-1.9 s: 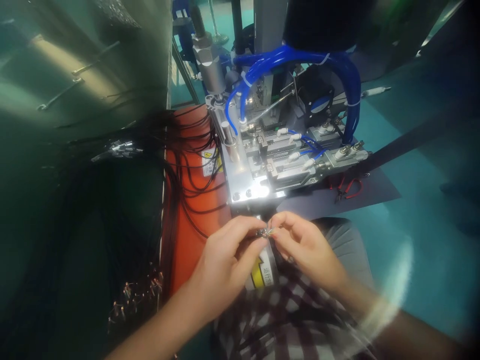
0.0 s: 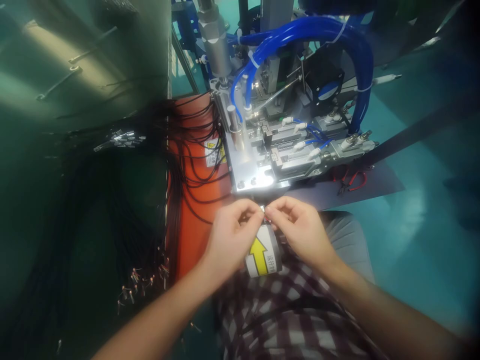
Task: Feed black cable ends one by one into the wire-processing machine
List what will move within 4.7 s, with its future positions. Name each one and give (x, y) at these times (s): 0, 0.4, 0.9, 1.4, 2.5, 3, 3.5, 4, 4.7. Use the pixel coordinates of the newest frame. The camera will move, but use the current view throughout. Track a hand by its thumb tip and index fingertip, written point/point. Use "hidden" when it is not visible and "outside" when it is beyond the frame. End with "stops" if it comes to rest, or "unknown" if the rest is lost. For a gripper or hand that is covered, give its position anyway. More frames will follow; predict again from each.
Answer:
left hand: (264, 215)/(264, 223) (265, 214)/(264, 221) (266, 215)/(265, 223) (262, 216)/(265, 222) (252, 217)/(263, 209) (251, 216)/(259, 212) (248, 218)/(259, 211) stops

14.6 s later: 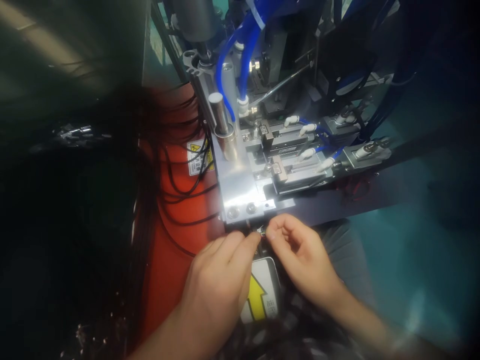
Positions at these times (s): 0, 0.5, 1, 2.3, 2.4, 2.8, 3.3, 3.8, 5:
right hand: (268, 230)/(269, 239) (268, 235)/(269, 243) (269, 234)/(270, 241) (268, 235)/(270, 235) (270, 234)/(271, 239) (271, 232)/(270, 240) (272, 234)/(271, 242) (271, 232)/(271, 241) (274, 239)/(272, 246)

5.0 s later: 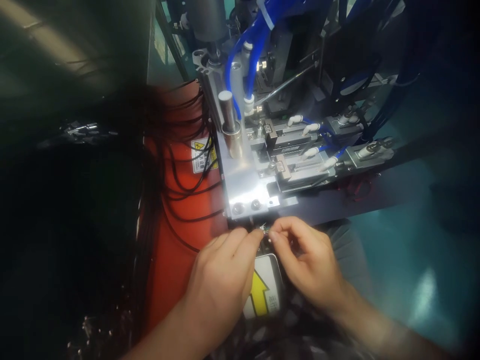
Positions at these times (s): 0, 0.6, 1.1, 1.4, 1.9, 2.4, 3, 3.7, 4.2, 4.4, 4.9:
black cable with stripped wire ends: (265, 232) (264, 229) (263, 231) (263, 231) (263, 234) (265, 240) (278, 259) (281, 255) (274, 251) (275, 255) (273, 255)
left hand: (249, 248)/(262, 236) (247, 249)/(261, 237) (250, 245)/(259, 243) (248, 246)/(257, 244) (251, 245)/(258, 241) (254, 255)/(262, 249) (266, 268)/(274, 272) (285, 265)/(278, 261) (281, 259)/(270, 262) (280, 255)/(269, 259) (272, 253)/(265, 253)
right hand: (276, 236)/(275, 242) (273, 228)/(273, 235) (273, 229)/(274, 236) (274, 229)/(274, 238) (275, 238)/(274, 245) (278, 241)/(277, 250) (284, 247)/(291, 258) (288, 252)/(291, 261) (278, 253)/(282, 257) (277, 251)/(284, 264) (277, 249)/(279, 258)

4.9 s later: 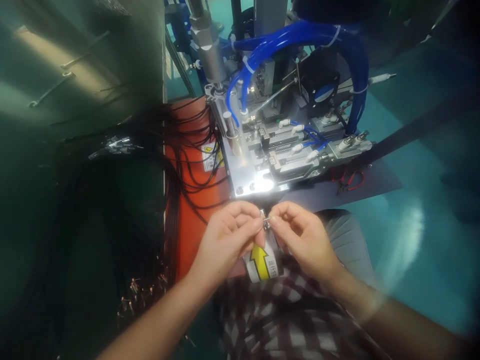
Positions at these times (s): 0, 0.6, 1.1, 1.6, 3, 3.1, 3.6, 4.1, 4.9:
black cable with stripped wire ends: (266, 222) (266, 223) (264, 221) (264, 214) stops
left hand: (265, 219)/(260, 221) (265, 223)/(260, 229) (265, 219)/(262, 227) (257, 218)/(263, 218) (253, 218)/(258, 220) stops
right hand: (269, 218)/(271, 225) (269, 223)/(273, 231) (271, 219)/(271, 223) (267, 211)/(272, 219) (267, 212)/(269, 218) (269, 210)/(269, 214) (266, 210)/(268, 215) stops

